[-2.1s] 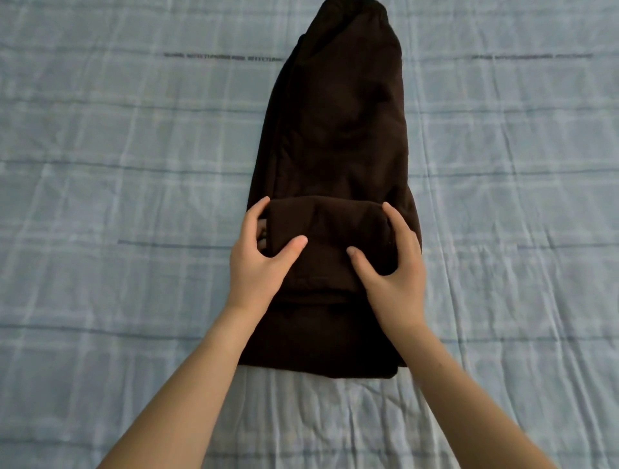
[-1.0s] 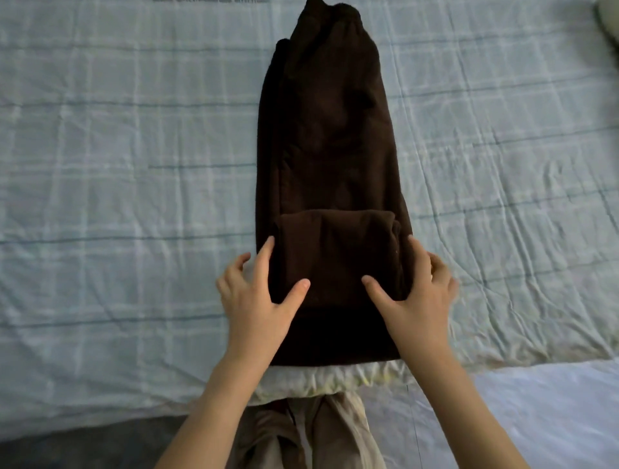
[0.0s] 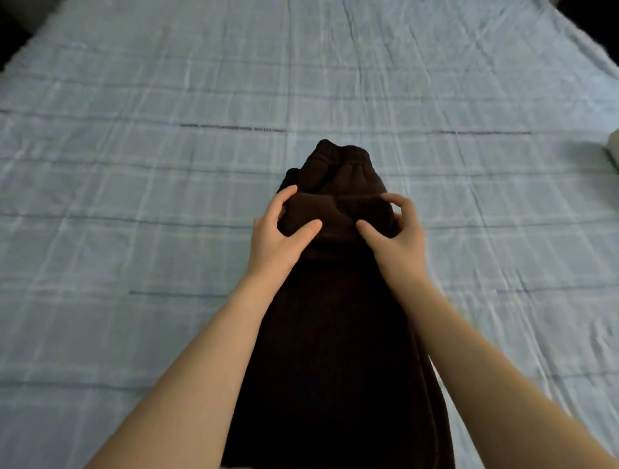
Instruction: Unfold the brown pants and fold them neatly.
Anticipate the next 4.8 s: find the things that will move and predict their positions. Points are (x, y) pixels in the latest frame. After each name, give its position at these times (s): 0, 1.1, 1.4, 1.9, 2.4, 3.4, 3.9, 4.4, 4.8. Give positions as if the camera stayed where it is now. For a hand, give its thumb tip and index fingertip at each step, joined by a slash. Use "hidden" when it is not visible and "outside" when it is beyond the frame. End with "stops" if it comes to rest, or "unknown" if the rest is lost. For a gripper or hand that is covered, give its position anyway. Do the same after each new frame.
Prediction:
brown pants: (336, 314) (336, 293) (337, 295) (337, 329) (336, 410) (345, 267) (343, 267) (354, 265) (346, 253)
left hand: (324, 220)/(301, 184) (329, 293)/(322, 258) (326, 296)/(322, 259) (285, 454)/(262, 381) outside (329, 232)/(317, 204) (327, 228)/(316, 199) (337, 217)/(327, 183) (327, 192)/(321, 175)
right hand: (359, 222)/(379, 196) (348, 301)/(364, 262) (348, 307)/(365, 267) (373, 463)/(415, 382) outside (361, 243)/(370, 214) (362, 238)/(374, 210) (383, 232)/(415, 198) (373, 204)/(398, 185)

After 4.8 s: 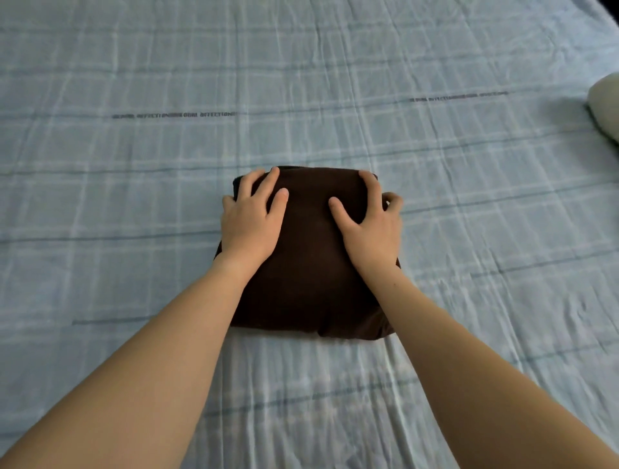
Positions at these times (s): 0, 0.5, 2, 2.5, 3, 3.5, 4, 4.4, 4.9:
brown pants: (309, 253) (305, 261) hidden hidden hidden hidden outside outside outside
left hand: (281, 188)/(274, 167) (274, 214)/(261, 176) unknown
right hand: (332, 199)/(361, 172) (359, 257)/(370, 245) unknown

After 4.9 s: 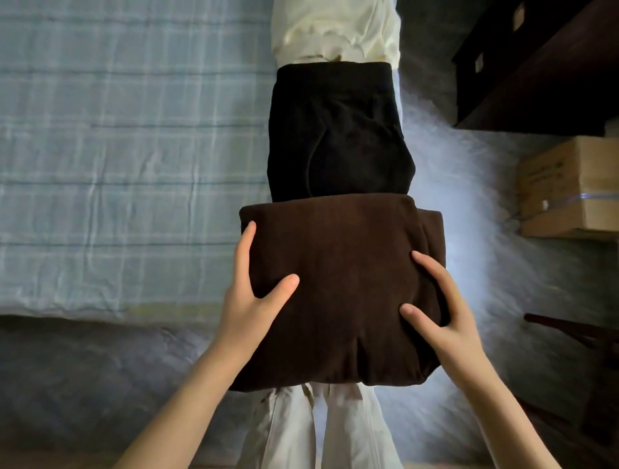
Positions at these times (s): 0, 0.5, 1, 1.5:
brown pants: (339, 292) (368, 246) outside (359, 98)
left hand: (295, 274)/(253, 221) (293, 213)/(229, 121) outside (335, 88)/(296, 36)
right hand: (400, 309)/(410, 259) (467, 278)/(494, 193) (499, 32)/outside (393, 122)/(407, 79)

